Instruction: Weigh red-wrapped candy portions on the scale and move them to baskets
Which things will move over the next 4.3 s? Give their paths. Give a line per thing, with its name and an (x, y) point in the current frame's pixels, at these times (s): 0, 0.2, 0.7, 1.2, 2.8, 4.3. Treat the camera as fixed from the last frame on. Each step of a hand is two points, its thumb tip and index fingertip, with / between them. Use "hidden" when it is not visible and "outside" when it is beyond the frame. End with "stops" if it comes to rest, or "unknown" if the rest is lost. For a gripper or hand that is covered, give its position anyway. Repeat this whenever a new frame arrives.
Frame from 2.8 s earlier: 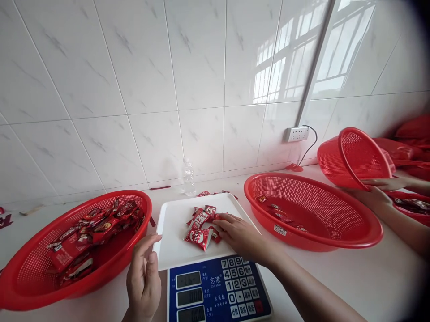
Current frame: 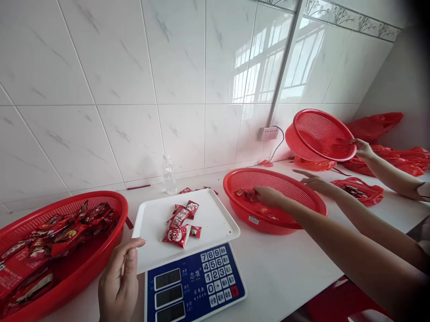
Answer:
left hand: (133, 251)/(141, 242) (132, 253)/(142, 243) (133, 251)/(143, 243) (133, 252)/(143, 245) (134, 253)/(145, 247) (134, 255)/(145, 252)

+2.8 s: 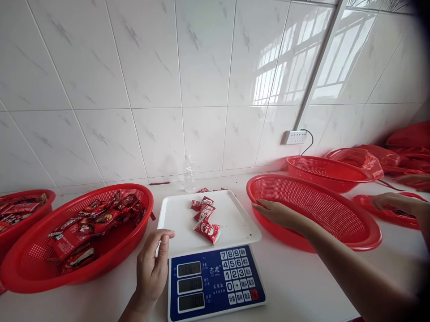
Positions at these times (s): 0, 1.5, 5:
left hand: (165, 238)/(173, 235) (166, 240)/(174, 239) (135, 214)/(120, 220)

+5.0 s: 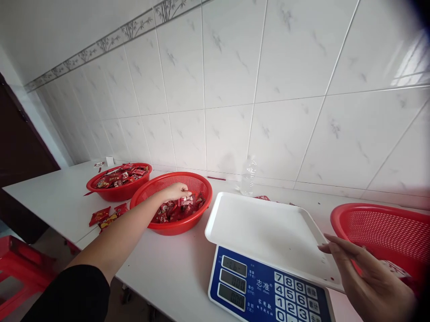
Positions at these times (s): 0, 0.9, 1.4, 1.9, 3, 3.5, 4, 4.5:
red packet with black and white characters: hidden hidden hidden hidden (261, 228) (262, 237) stops
small bright red candy: hidden hidden hidden hidden (245, 209) (239, 216) (239, 215) hidden
left hand: (195, 194)/(185, 196) (217, 191)/(218, 189) (191, 199)/(190, 192) (189, 203)/(189, 199) (258, 217)/(261, 206) (252, 206)/(246, 190) (255, 218)/(256, 209) (269, 217)/(271, 217)
right hand: (329, 247)/(325, 239) (326, 245)/(321, 238) (323, 246)/(320, 240) (323, 247)/(321, 240) (327, 243)/(319, 237) (328, 242)/(317, 237) stops

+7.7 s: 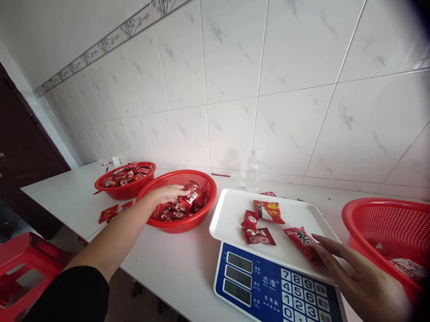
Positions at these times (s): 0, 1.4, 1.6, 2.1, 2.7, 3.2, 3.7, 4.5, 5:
red and yellow snack packet: (269, 212) (269, 212) (269, 212) (269, 212) (269, 212) (269, 212) (269, 212) (265, 197) (233, 221)
red packet with black and white characters: (302, 241) (303, 242) (304, 241) (306, 241) (302, 239) (292, 235) hidden hidden (294, 215)
small bright red candy: (250, 220) (250, 220) (250, 220) (254, 217) (257, 229) stops
dark red candy with white print: hidden (188, 188) (206, 187) (273, 223) stops
left hand: (194, 193)/(192, 195) (197, 188)/(195, 191) (212, 187)/(212, 189) (265, 227)/(266, 208) (233, 214)/(234, 196) (219, 220)/(222, 210) (217, 218)/(221, 211) (218, 218)/(222, 212) (226, 226)/(231, 219)
right hand: (314, 248)/(312, 241) (314, 248)/(309, 241) (316, 246)/(309, 239) (322, 246)/(310, 237) (323, 245)/(311, 238) (282, 247)/(279, 224) (289, 230)/(268, 218) (266, 202)/(265, 193) (235, 227)/(238, 215)

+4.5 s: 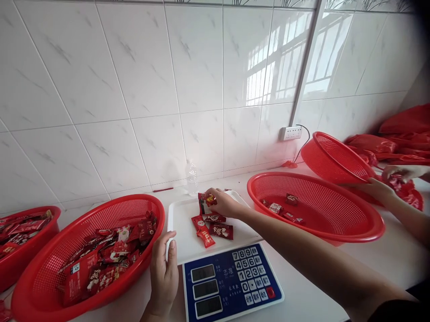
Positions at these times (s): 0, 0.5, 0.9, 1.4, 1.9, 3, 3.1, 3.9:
red and yellow snack packet: (207, 200) (189, 239) (190, 241) (204, 208) stops
left hand: (173, 243)/(175, 234) (183, 248)/(186, 237) (182, 250)/(186, 241) (173, 247)/(178, 239) (173, 247)/(179, 241) (174, 245)/(179, 243) stops
right hand: (209, 204)/(206, 197) (192, 244)/(192, 230) (191, 243)/(190, 244) (211, 202)/(210, 191) (207, 240)/(197, 222) (231, 225)/(216, 215) (230, 225)/(212, 210) (203, 227)/(199, 222)

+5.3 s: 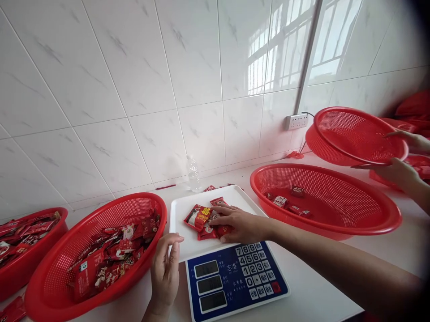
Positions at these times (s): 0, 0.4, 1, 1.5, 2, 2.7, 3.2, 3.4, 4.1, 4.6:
red and yellow snack packet: (198, 217) (198, 217) (198, 217) (198, 217) (204, 227) (196, 230) stops
small bright red candy: (222, 231) (227, 228) (233, 225) (233, 225) (233, 225) (233, 225) (233, 225) (233, 225) (233, 225) hidden
right hand: (222, 244)/(207, 225) (217, 258)/(205, 240) (214, 236)/(209, 230) (218, 235)/(212, 218) (220, 236)/(205, 227) (231, 211)/(220, 210) (269, 188)/(263, 182) (233, 225)/(224, 210) (223, 207)/(229, 209) (256, 192)/(259, 184)

